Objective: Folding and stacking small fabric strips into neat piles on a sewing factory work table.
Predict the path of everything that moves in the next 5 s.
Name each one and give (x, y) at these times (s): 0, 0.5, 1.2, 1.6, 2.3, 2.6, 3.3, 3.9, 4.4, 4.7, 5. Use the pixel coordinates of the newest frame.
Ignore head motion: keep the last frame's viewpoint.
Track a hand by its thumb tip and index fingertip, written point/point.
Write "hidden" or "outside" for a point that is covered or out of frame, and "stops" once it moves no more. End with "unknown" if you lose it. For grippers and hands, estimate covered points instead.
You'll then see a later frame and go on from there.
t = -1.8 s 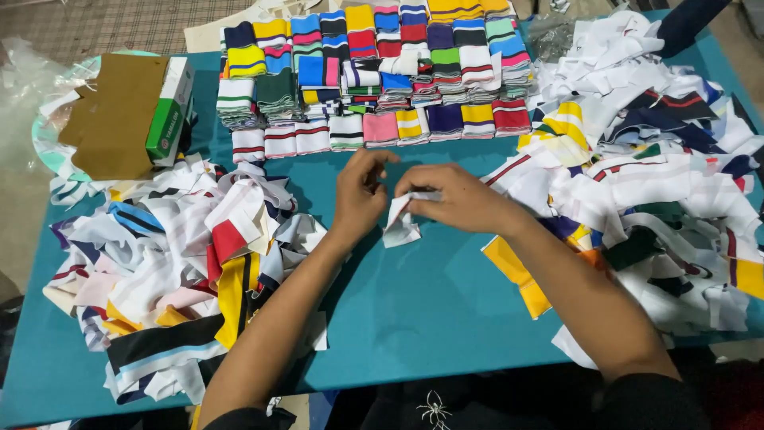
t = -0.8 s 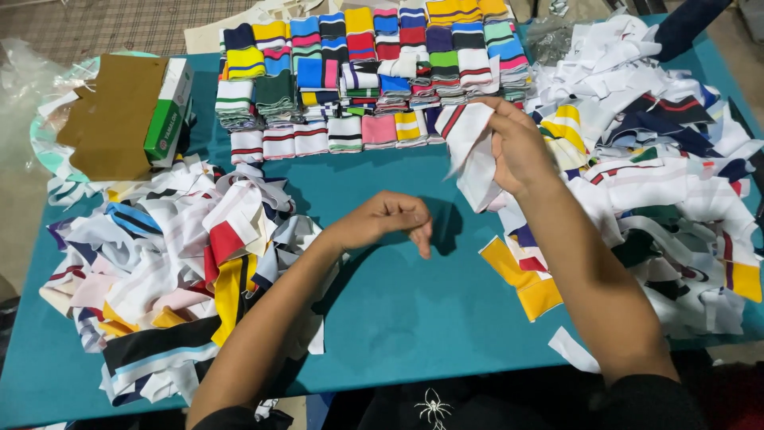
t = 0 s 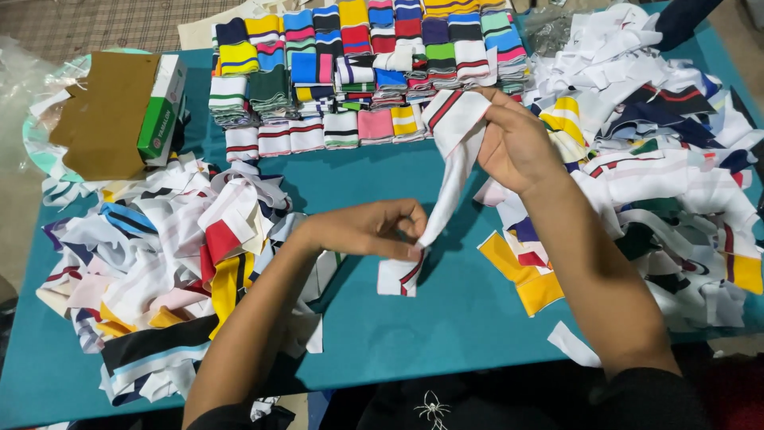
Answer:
white fabric strip with red stripe: (451, 173) (419, 182) (408, 183) (426, 218) (407, 230) (407, 228) stops
left hand: (420, 254)/(422, 238) (413, 163)/(402, 177) (426, 192)/(430, 177) (431, 241)/(446, 176) (413, 160)/(410, 168) (410, 160)/(411, 165) (410, 163)/(413, 163) stops
right hand: (479, 103)/(472, 93) (445, 119)/(422, 88) (447, 102)/(437, 108) (445, 133)/(436, 156) (416, 163)/(410, 165) (423, 156)/(416, 165) (421, 158)/(415, 161) (423, 159)/(416, 161) (423, 158)/(418, 160) (421, 161)/(417, 160) (419, 164)/(416, 159)

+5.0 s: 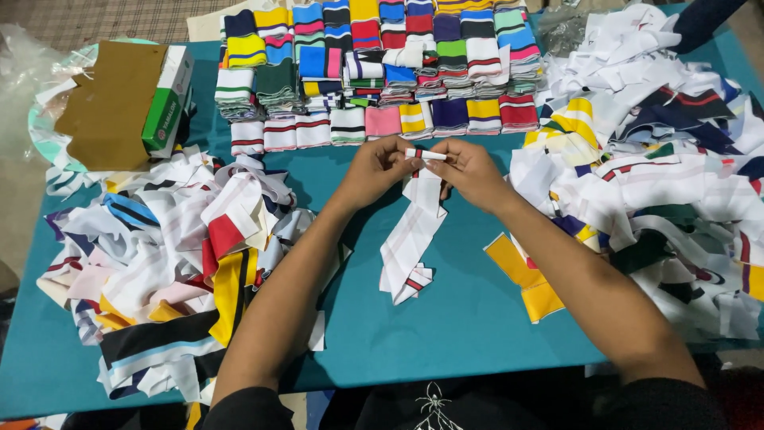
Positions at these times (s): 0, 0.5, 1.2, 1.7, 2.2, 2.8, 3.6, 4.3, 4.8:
white fabric strip with red stripe: (414, 222) (417, 218) (417, 224) (416, 224) (417, 222) (417, 220) (420, 207) stops
left hand: (422, 162)/(421, 159) (423, 166)/(422, 159) (418, 165)/(428, 157) (425, 174)/(430, 156) (426, 161)/(428, 155) (423, 155)/(424, 152) (424, 162)/(425, 158) (405, 144)/(418, 157) (427, 168)/(430, 157)
right hand: (427, 163)/(425, 158) (429, 161)/(424, 154) (443, 160)/(428, 158) (433, 158)/(427, 158) (431, 159)/(429, 155) (431, 156)/(429, 157) (427, 158)/(426, 153) (451, 154)/(436, 147) (443, 149)/(432, 139)

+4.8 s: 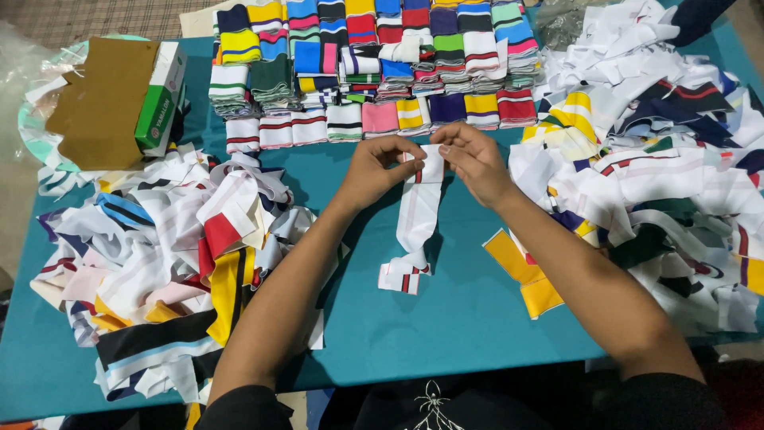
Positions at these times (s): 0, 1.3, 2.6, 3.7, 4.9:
white fabric strip with red stripe: (419, 205) (422, 202) (424, 200) (420, 201) (448, 155)
left hand: (425, 164)/(427, 153) (424, 159)/(424, 153) (422, 161)/(419, 124) (408, 151)/(426, 146) (425, 150)/(441, 152)
right hand: (441, 145)/(429, 135) (429, 154)/(426, 146) (433, 144)/(427, 148) (444, 151)/(435, 144) (458, 121)/(452, 112)

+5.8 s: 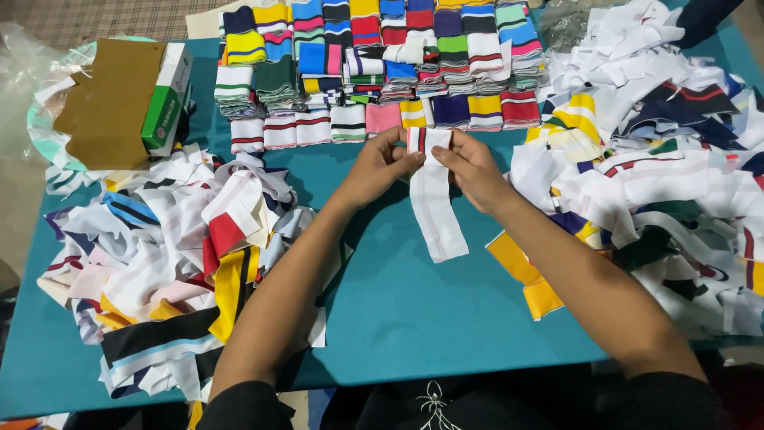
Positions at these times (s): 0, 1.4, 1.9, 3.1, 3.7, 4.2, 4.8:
white fabric strip with red stripe: (432, 185) (429, 176) (427, 168) (429, 161) (429, 155) (428, 145) (432, 155)
left hand: (423, 156)/(421, 149) (425, 150)/(425, 143) (420, 151)/(421, 145) (420, 155)/(421, 140) (425, 158)/(422, 155) (414, 152)/(421, 142) (420, 154)/(419, 127)

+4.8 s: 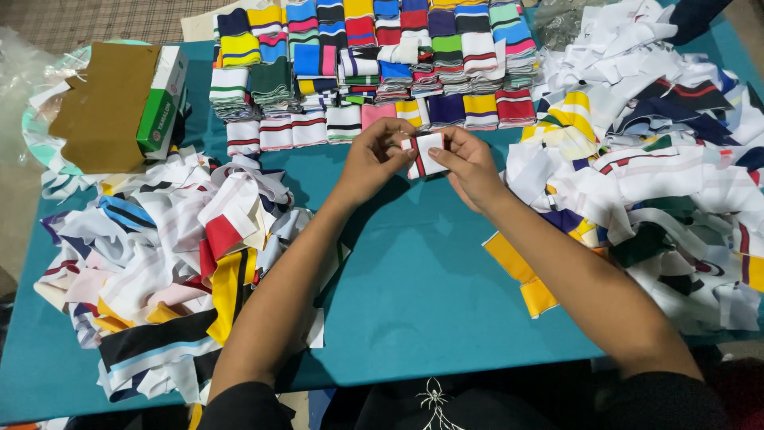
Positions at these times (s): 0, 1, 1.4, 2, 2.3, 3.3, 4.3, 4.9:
white fabric strip with red stripe: (426, 155) (323, 120) (312, 124) (315, 127) (315, 126) (308, 127) stops
yellow fabric strip with white stripe: (571, 115) (571, 115) (571, 115) (571, 115) (571, 115) (571, 115) (499, 156) (520, 145)
left hand: (415, 154)/(413, 127) (316, 108)/(314, 110) (299, 120)/(293, 123) (316, 137)/(318, 117) (321, 141)/(321, 119) (435, 192)/(442, 147) (449, 213)/(448, 144) (404, 174)/(426, 161)
right hand: (426, 151)/(426, 139) (421, 158)/(420, 141) (421, 159)/(418, 144) (417, 163)/(416, 147) (418, 162)/(416, 148) (453, 136)/(454, 125) (485, 166)/(478, 168) (466, 189)/(460, 185)

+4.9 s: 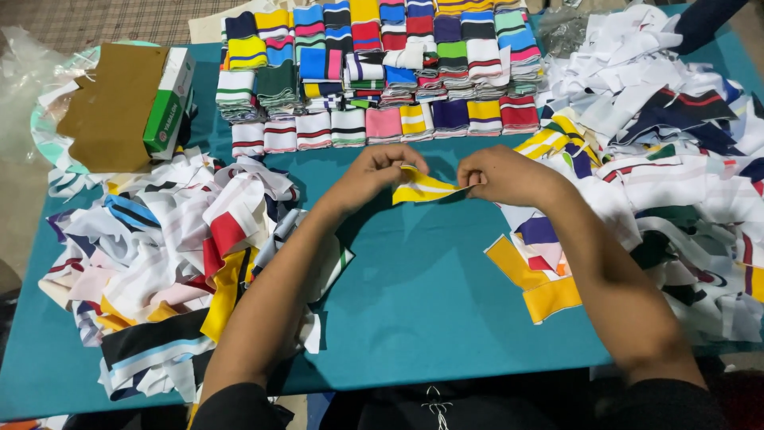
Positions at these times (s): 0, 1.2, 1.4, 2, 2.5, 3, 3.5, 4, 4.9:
yellow fabric strip with white stripe: (525, 150) (615, 138) (591, 138) (559, 131) (630, 123) stops
bunch of white and purple fabric scraps: (536, 225) (536, 225) (536, 225) (536, 225) (542, 214) (577, 164) (530, 184) (483, 226) (476, 219)
left hand: (408, 177)/(431, 165) (391, 189)/(410, 178) (391, 187)/(409, 175) (392, 184)/(408, 174) (393, 185)/(408, 171) (393, 182)/(409, 172) (395, 185)/(408, 171) (468, 207)/(461, 218) (451, 188)/(432, 203)
right hand: (470, 193)/(464, 189) (648, 133)/(662, 90) (621, 153)/(631, 114) (591, 146)/(614, 158) (516, 209)/(514, 187) (612, 125)/(622, 93) (517, 175)/(535, 177) (482, 197)/(513, 215) (464, 169)/(456, 176)

